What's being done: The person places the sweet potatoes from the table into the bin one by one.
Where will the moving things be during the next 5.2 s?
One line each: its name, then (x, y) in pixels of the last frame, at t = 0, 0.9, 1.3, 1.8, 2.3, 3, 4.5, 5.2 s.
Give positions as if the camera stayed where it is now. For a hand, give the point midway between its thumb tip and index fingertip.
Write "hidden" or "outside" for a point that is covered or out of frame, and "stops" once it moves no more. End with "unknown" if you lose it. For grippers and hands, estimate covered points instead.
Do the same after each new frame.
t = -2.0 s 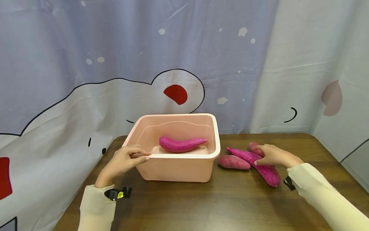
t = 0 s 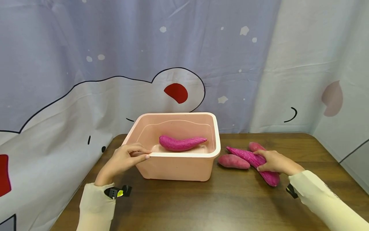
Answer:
long magenta sweet potato: (257, 162) (257, 163) (257, 162) (257, 161) (256, 158) (255, 155) (255, 144) (254, 134)
right hand: (254, 161) (254, 162) (254, 162) (254, 159) (252, 157) (252, 154) (253, 144) (253, 134)

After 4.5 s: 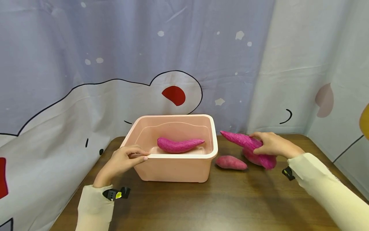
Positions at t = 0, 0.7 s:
long magenta sweet potato: (251, 145) (250, 135)
right hand: (250, 144) (249, 135)

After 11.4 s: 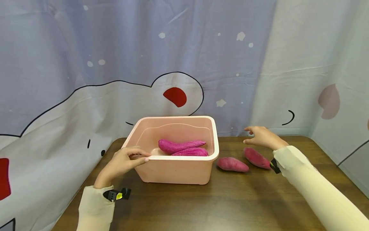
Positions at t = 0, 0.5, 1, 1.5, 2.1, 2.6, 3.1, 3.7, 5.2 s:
short reddish-pink sweet potato: (257, 158) (257, 158) (257, 158) (258, 158) (257, 158) (258, 158) (258, 157) (256, 151) (248, 138)
right hand: (242, 136) (248, 144) (250, 151) (249, 153) (250, 154) (250, 155) (250, 153) (248, 149) (240, 135)

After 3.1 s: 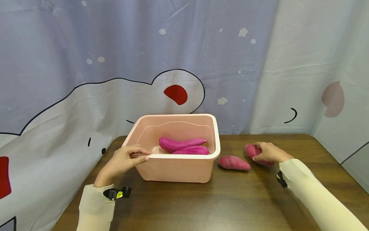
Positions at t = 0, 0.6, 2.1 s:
short reddish-pink sweet potato: (260, 155) (258, 150) (250, 137)
right hand: (252, 152) (250, 147) (241, 134)

